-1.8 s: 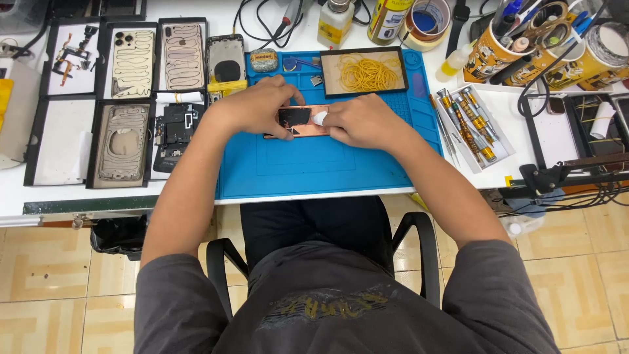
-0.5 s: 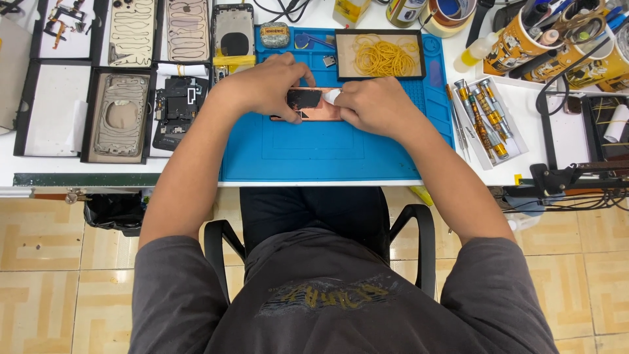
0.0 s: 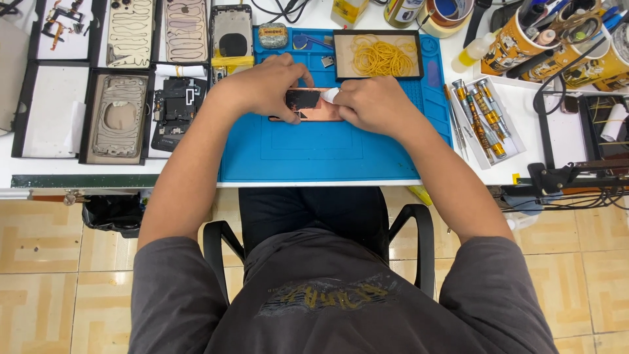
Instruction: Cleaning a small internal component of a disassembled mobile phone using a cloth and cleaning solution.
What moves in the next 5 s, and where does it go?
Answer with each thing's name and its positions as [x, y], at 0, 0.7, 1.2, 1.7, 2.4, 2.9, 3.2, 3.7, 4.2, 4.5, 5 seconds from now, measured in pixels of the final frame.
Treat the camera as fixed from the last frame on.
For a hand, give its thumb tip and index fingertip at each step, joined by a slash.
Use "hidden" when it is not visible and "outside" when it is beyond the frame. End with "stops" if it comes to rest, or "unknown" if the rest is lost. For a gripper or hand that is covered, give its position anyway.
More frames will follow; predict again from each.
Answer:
small white cleaning cloth: [330, 95] [331, 99] [331, 98] [322, 7] [309, 42] [295, 62] stops
left hand: [294, 124]/[309, 88] [295, 125]/[307, 86] [296, 124]/[308, 85] [431, 168]/[455, 131] [436, 173]/[435, 146] [433, 154]/[424, 133] [435, 156]/[423, 134] [437, 163]/[420, 136] [434, 168]/[418, 136] [433, 166]/[423, 131] [435, 164]/[421, 131]
right hand: [339, 102]/[338, 105] [338, 108]/[345, 120] [341, 109]/[346, 120] [332, 19]/[329, 39] [316, 51]/[311, 65] [301, 74]/[310, 81] [308, 71]/[311, 86] [306, 77]/[302, 87] [304, 77]/[296, 82] [305, 74]/[297, 77] [303, 76]/[296, 82]

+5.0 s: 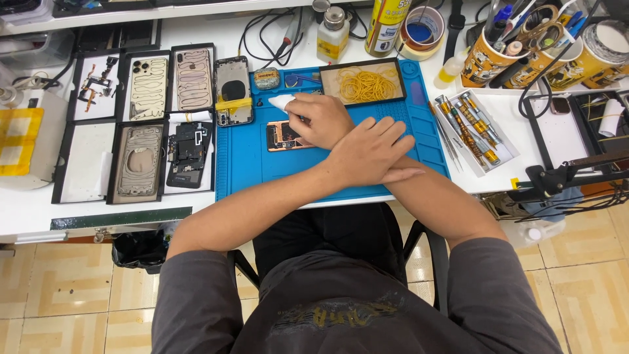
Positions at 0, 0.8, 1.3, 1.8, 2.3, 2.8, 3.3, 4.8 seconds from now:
small white cleaning cloth: [281, 101] [276, 107] [277, 105] [283, 89] [309, 68] [351, 19] [340, 18] [335, 78]
left hand: [418, 176]/[401, 146] [415, 173]/[395, 148] [417, 172]/[398, 147] [416, 163]/[399, 152] [416, 149]/[400, 143] [411, 162]/[406, 160] [407, 170]/[398, 165] [289, 166]/[300, 110]
right hand: [290, 110]/[285, 115] [286, 115]/[281, 122] [288, 114]/[283, 120] [288, 99]/[281, 105] [322, 62]/[311, 80] [349, 29]/[354, 39] [345, 34]/[345, 36] [346, 91]/[345, 99]

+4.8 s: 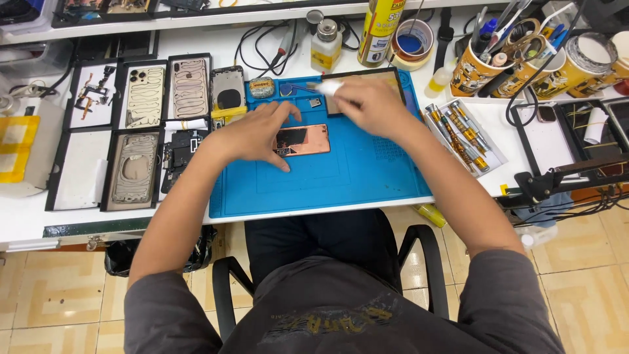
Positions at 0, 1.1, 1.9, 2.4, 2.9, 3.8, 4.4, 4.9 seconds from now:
small white cleaning cloth: [328, 88] [313, 135] [308, 136] [308, 137] [307, 138] [314, 120] [309, 127] [313, 119]
left hand: [284, 174]/[294, 119] [281, 148]/[291, 109] stops
right hand: [339, 101]/[338, 108] [324, 142]/[309, 136] [318, 142]/[305, 136] [317, 143]/[305, 138] [316, 143]/[301, 137] [319, 126]/[323, 128] [318, 135]/[306, 125] [318, 126]/[313, 121]

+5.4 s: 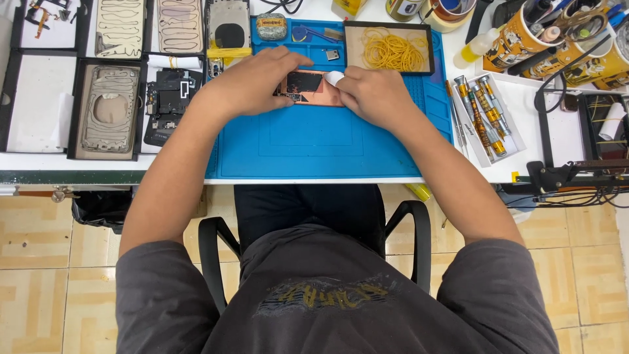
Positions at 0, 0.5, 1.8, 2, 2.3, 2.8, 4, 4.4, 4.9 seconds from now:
small white cleaning cloth: [334, 78] [328, 82] [327, 93] [326, 94] [327, 90] [327, 90] [326, 96] [329, 88] [232, 122]
copper-backed phone display panel: [309, 88] [309, 88] [309, 87] [309, 87] [309, 87] [309, 87] [311, 88] [312, 88] [219, 137]
left hand: [291, 104]/[310, 63] [290, 103]/[310, 64] [290, 103]/[310, 65] [289, 104]/[309, 65] [290, 104]/[309, 65] [291, 104]/[309, 65] [291, 104]/[310, 64] [290, 104]/[311, 65] [206, 163]/[208, 116]
right hand: [337, 87]/[338, 86] [335, 95]/[322, 80] [336, 100]/[322, 90] [337, 102]/[321, 93] [337, 99]/[323, 88] [337, 100]/[321, 87] [335, 105]/[321, 95] [337, 100]/[325, 87] [243, 130]/[248, 129]

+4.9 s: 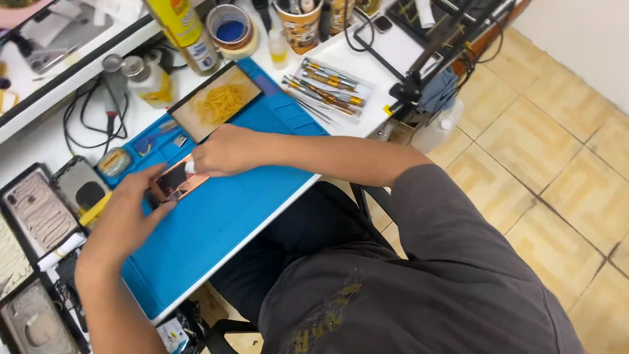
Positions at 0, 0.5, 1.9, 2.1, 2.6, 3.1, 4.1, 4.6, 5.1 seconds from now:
small white cleaning cloth: [191, 165] [249, 128] [279, 119] [276, 117] [274, 115] [278, 118] [275, 125] [276, 122] [275, 119]
copper-backed phone display panel: [178, 181] [232, 134] [260, 123] stops
left hand: [169, 208]/[164, 165] [223, 157]/[224, 114] [245, 140]/[255, 101] stops
right hand: [202, 170]/[208, 168] [262, 136]/[262, 136] [291, 124]/[282, 123] [286, 124]/[274, 118] [283, 122]/[270, 115] [287, 123]/[272, 118] [288, 129]/[271, 127] [287, 128]/[271, 123] [286, 127]/[270, 119]

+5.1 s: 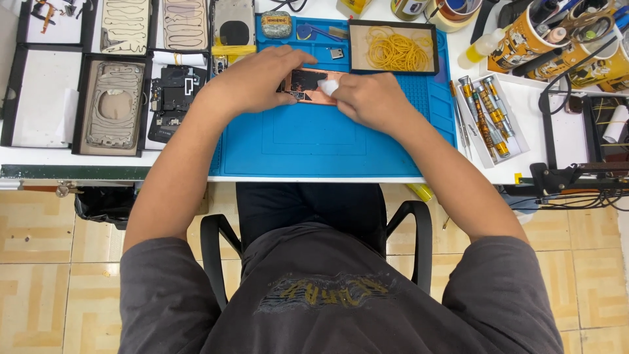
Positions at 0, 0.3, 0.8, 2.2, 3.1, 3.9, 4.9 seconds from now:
small white cleaning cloth: [328, 87] [334, 85] [333, 83] outside outside outside [351, 86]
right hand: [338, 97]/[322, 85] [340, 95]/[328, 84] [340, 96]/[333, 89] outside outside outside [357, 96]/[361, 99]

